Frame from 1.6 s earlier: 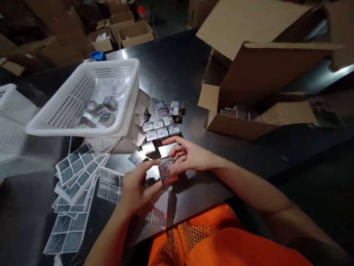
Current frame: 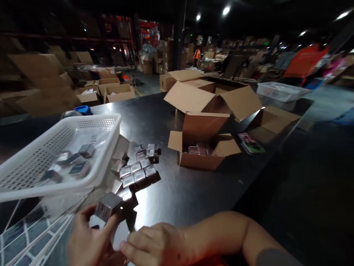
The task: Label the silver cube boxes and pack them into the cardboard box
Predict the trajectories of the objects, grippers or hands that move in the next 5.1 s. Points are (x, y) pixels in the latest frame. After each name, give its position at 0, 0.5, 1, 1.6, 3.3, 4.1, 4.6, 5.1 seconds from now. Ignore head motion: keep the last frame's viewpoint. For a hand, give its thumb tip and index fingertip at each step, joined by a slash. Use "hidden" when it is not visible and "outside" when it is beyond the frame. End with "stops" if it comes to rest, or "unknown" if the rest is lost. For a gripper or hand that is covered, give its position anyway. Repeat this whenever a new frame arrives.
silver cube box: (109, 207) hidden hidden (135, 214) (178, 151) (194, 144) hidden hidden
label backing sheet: (122, 238) (115, 236) (129, 263) (129, 263) (129, 263) (129, 263) (129, 263) (105, 265)
dark patterned label: hidden hidden (141, 206) (137, 215) hidden hidden hidden hidden
right hand: (127, 255)/(123, 246) outside (143, 200)/(143, 181) (136, 208)/(147, 185) (185, 157)/(179, 144) (191, 147)/(190, 145) unknown

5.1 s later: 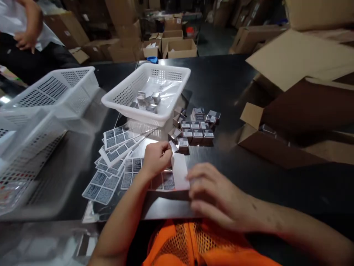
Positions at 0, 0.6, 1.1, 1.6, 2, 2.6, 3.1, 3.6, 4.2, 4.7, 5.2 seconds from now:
silver cube box: (183, 145) (183, 145) (183, 145) (180, 155) (189, 157) (193, 160) (193, 160) (192, 159) (187, 157) (172, 145) (171, 143)
label backing sheet: (169, 177) (175, 173) (171, 183) (183, 201) (183, 201) (183, 201) (183, 201) (183, 201) (183, 201) (168, 179) (179, 174)
dark printed label: hidden (185, 163) (185, 157) (186, 151) (212, 155) (198, 159) (198, 159) (198, 159) (192, 154) (176, 142) (174, 140)
left hand: (169, 151)/(168, 157) (174, 145)/(172, 151) (170, 147)/(167, 152) (187, 159)/(183, 144) (186, 161)/(185, 148) (189, 163)/(188, 150) (189, 163)/(189, 149) (189, 162)/(189, 149) (189, 161)/(184, 146) (178, 148)/(168, 138) (180, 145)/(170, 135)

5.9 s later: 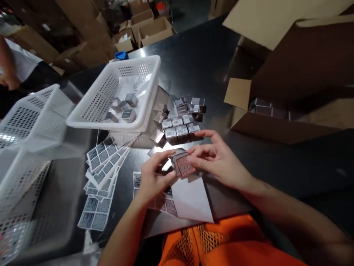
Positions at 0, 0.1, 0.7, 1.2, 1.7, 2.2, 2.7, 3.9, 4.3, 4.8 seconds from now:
silver cube box: (183, 163) (182, 163) (181, 162) (181, 162) (183, 171) (270, 91) hidden hidden hidden hidden
silver cube box: (157, 156) (157, 156) (157, 156) (157, 156) (157, 156) (157, 156) (157, 156) (154, 156) (168, 155) (174, 160)
label backing sheet: (183, 199) (183, 199) (183, 199) (183, 199) (183, 199) (183, 199) (183, 199) (162, 212) (179, 204) (179, 204)
dark patterned label: (185, 166) (185, 165) (184, 163) (182, 163) (184, 173) hidden hidden hidden hidden hidden
dark printed label: hidden hidden hidden hidden hidden hidden hidden hidden (175, 120) (182, 155)
left hand: (175, 168)/(173, 152) (174, 168)/(172, 152) (175, 168)/(173, 152) (176, 168)/(173, 153) (178, 176)/(176, 160) (178, 170)/(164, 147) (160, 154)/(154, 142) (149, 162)/(152, 171) (165, 171)/(154, 142) (171, 169)/(166, 151)
right hand: (187, 159)/(194, 137) (186, 159)/(196, 137) (184, 158)/(197, 140) (185, 157)/(197, 140) (186, 173)/(184, 145) (275, 101)/(272, 82) (255, 102)/(252, 106) (159, 158)/(137, 144) (168, 173)/(179, 123) (190, 153)/(194, 150)

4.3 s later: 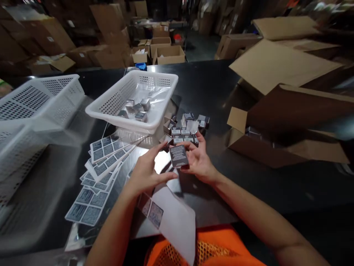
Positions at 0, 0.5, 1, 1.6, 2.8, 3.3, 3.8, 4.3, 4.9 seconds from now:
silver cube box: (179, 156) (183, 161) (187, 164) (188, 164) (164, 146) (165, 147) (170, 152) (189, 164) (188, 165)
label backing sheet: (169, 218) (169, 218) (169, 218) (169, 218) (167, 183) (169, 181) (184, 203) stops
dark printed label: (192, 128) (196, 156) (188, 166) (188, 166) (164, 144) (165, 146) hidden hidden hidden
left hand: (173, 171)/(167, 143) (179, 169)/(178, 153) (181, 171)/(180, 156) (182, 171)/(181, 157) (164, 153)/(156, 142) (169, 150)/(160, 147) (169, 160)/(160, 148) (179, 170)/(177, 153) (179, 171)/(179, 156)
right hand: (181, 169)/(192, 131) (204, 155)/(207, 154) (191, 162)/(199, 145) (191, 161)/(199, 145) (177, 184)/(171, 179) (180, 182)/(177, 188) unknown

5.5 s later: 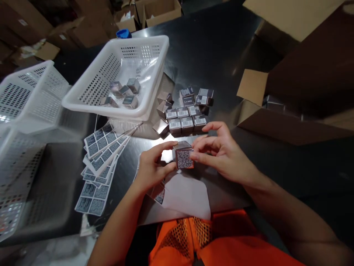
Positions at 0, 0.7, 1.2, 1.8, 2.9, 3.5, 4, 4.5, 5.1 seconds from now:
silver cube box: (184, 156) (184, 156) (184, 164) (286, 93) hidden hidden hidden hidden hidden
silver cube box: (162, 129) (162, 129) (162, 129) (162, 129) (162, 129) (162, 129) (162, 129) (170, 142) (180, 157)
label backing sheet: (181, 194) (181, 194) (181, 194) (181, 194) (172, 178) (169, 174) (170, 179) (185, 204) (185, 204)
dark patterned label: (185, 159) (186, 158) (183, 167) hidden hidden hidden hidden hidden hidden
dark printed label: hidden hidden hidden hidden hidden (166, 165) (146, 115) (175, 101) hidden
left hand: (177, 161)/(175, 144) (177, 162)/(175, 145) (179, 167)/(177, 153) (177, 158)/(174, 142) (155, 141)/(159, 135) (151, 139)/(156, 138) (148, 140)/(149, 144) (158, 149)/(153, 138) (178, 164)/(175, 145)
right hand: (190, 154)/(199, 133) (187, 154)/(205, 132) (187, 185)/(177, 145) (283, 102)/(278, 94) (165, 169)/(164, 150) (170, 163)/(166, 157) (163, 140)/(149, 131) (164, 148)/(179, 108) (182, 153)/(199, 124)

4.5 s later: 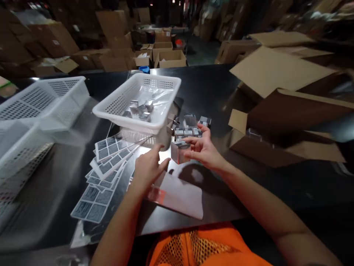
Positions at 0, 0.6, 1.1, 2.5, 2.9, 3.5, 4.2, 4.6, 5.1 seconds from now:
silver cube box: (180, 151) (187, 165) (183, 169) (186, 161) (192, 167) (191, 166) (191, 167) (177, 154) (164, 146)
label backing sheet: (176, 197) (176, 197) (176, 197) (176, 197) (176, 197) (176, 197) (176, 197) (176, 197) (185, 181)
dark printed label: (190, 121) hidden hidden (215, 147) (196, 166) (194, 166) (194, 166) (179, 153) (166, 144)
left hand: (167, 158)/(163, 148) (185, 171)/(184, 154) (182, 178)/(187, 154) (181, 166)/(182, 150) (187, 170)/(188, 156) (189, 170)/(188, 156) (191, 171)/(188, 156) (180, 160)/(174, 146) (169, 152)/(160, 142)
right hand: (181, 153)/(190, 126) (192, 159)/(204, 141) (189, 170)/(194, 141) (210, 150)/(217, 147) (200, 163)/(205, 145) (197, 162)/(204, 147) (197, 163)/(205, 148) (192, 165)/(200, 149) (174, 188)/(173, 181)

